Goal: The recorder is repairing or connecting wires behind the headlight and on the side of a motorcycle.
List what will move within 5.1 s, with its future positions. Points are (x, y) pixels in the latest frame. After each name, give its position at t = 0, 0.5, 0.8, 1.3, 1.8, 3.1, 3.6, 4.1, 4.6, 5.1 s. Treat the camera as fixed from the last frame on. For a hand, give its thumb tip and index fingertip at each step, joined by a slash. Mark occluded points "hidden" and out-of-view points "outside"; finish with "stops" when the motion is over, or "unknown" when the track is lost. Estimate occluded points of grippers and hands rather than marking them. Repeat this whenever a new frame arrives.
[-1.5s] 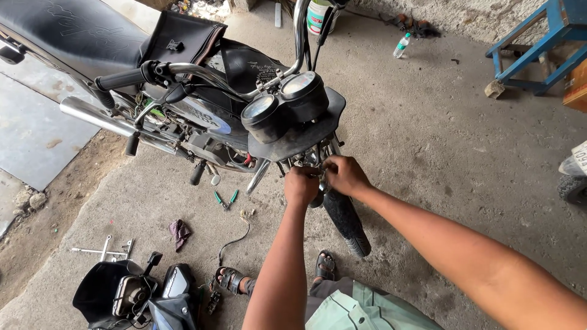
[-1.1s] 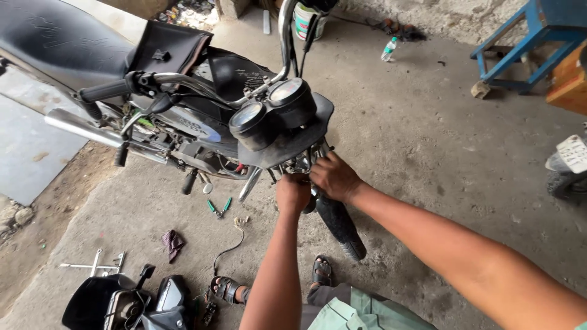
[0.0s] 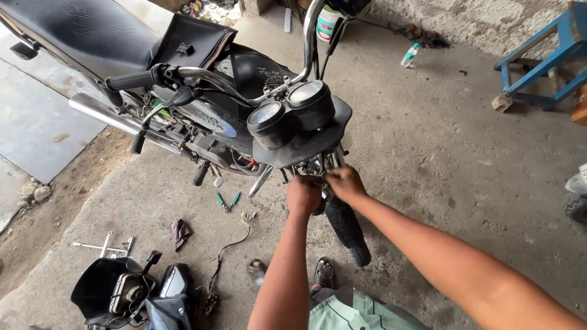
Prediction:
left hand: (318, 183)/(323, 178) (311, 183)/(314, 180) (309, 184)/(316, 178) (320, 185)/(320, 178) (320, 178)/(319, 175) outside outside outside outside outside
right hand: (326, 176)/(330, 185) (317, 182)/(319, 182) (318, 177)/(321, 180) (327, 185)/(325, 180) (320, 166)/(331, 177) outside outside outside outside outside

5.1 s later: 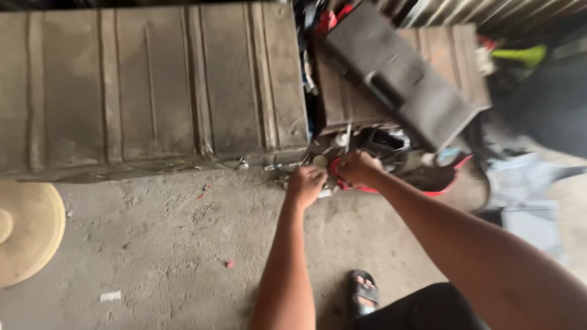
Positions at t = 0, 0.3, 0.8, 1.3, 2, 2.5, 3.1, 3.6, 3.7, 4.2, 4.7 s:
small silver padlock: (243, 165) (243, 165) (243, 165) (243, 165) (248, 164) (247, 162) (245, 158) (242, 150) (242, 151) stops
small bunch of keys: hidden hidden hidden hidden hidden hidden (287, 177) (247, 167) (245, 169) (243, 173) (249, 164)
left hand: (325, 173)/(325, 169) (308, 182)/(310, 177) (305, 176)/(308, 174) (291, 180)/(293, 176) (237, 158)/(244, 165) (234, 157)/(243, 162) (230, 149)/(238, 151) (230, 144)/(235, 146) (231, 146)/(235, 146) (229, 148)/(234, 149) (230, 150)/(235, 152)
right hand: (338, 167)/(339, 170) (331, 159)/(331, 157) (317, 153)/(313, 138) (306, 154)/(308, 152) (305, 150)/(309, 147) (304, 149)/(309, 148) (290, 179)/(290, 177) (250, 160)/(249, 152) (248, 165)/(246, 158) (245, 167)/(241, 163) (246, 152)/(247, 159)

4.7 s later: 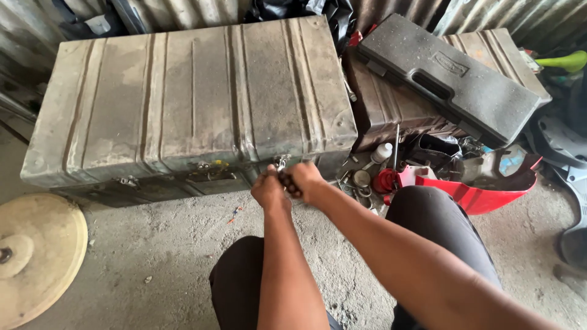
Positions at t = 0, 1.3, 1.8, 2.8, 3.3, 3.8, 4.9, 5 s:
large ribbed metal tool trunk with hinged lid: (193, 103) (193, 103) (212, 81) (206, 58) stops
small bunch of keys: (288, 182) (348, 178) hidden hidden hidden hidden hidden hidden
long steel wrench handle: hidden hidden (177, 148) (177, 148) (177, 148) (183, 163) (160, 94) (160, 94)
left hand: (270, 165)/(275, 168) (267, 171)/(260, 164) (238, 89)/(228, 77) (210, 127)/(207, 130) (203, 147)/(184, 153) (169, 148)/(160, 146) (245, 72)/(261, 81) (230, 46)/(254, 50)
right hand: (285, 169)/(286, 177) (341, 169)/(346, 171) (340, 81)/(360, 61) (292, 159)/(307, 148) (299, 113)/(307, 134) (301, 57)/(302, 81) (276, 54)/(270, 62) (275, 45)/(268, 52)

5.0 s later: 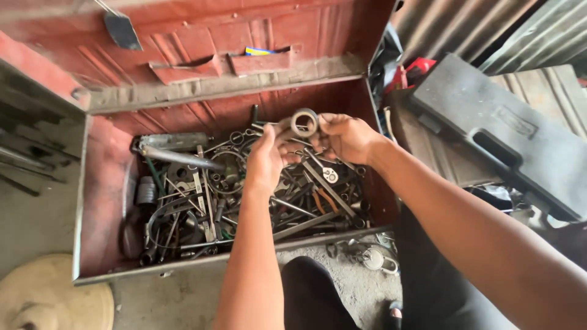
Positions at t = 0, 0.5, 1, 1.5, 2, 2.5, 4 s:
roll of black electrical tape: (305, 123) (333, 114) (368, 156) (358, 130) (489, 108) hidden hidden
left hand: (268, 125)/(293, 123) (335, 119)/(332, 110) (358, 157)/(365, 155) (351, 129)/(354, 123) (484, 85)/(483, 112) unknown
right hand: (319, 120)/(310, 127) (356, 99)/(345, 108) (378, 171)/(365, 135) (364, 146)/(358, 107) (522, 124)/(484, 63) unknown

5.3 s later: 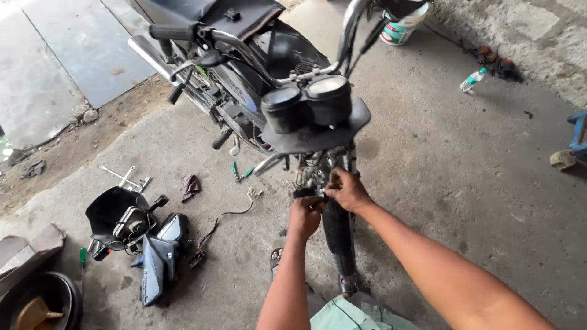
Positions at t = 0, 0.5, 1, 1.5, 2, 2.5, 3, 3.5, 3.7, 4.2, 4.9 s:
roll of black electrical tape: (322, 201) (312, 197) (314, 199) (310, 210) (317, 193) (317, 197) (312, 194) (307, 190) (318, 198) (326, 230) hidden
left hand: (322, 205)/(322, 198) (309, 204)/(312, 197) (314, 203)/(317, 201) (307, 194)/(311, 197) (328, 198)/(330, 198) (322, 203)/(321, 199) (316, 202)/(313, 195) (312, 200)/(311, 195) (313, 211)/(321, 198) (330, 228)/(328, 232) (307, 175)/(297, 168)
right hand: (327, 190)/(330, 183) (323, 185)/(317, 183) (315, 197)/(317, 198) (315, 199)/(314, 200) (327, 186)/(328, 179) (326, 196)/(327, 188) (325, 204)/(328, 199) (341, 194)/(338, 192) (333, 210)/(332, 200) (348, 227)/(345, 239) (324, 185)/(322, 178)

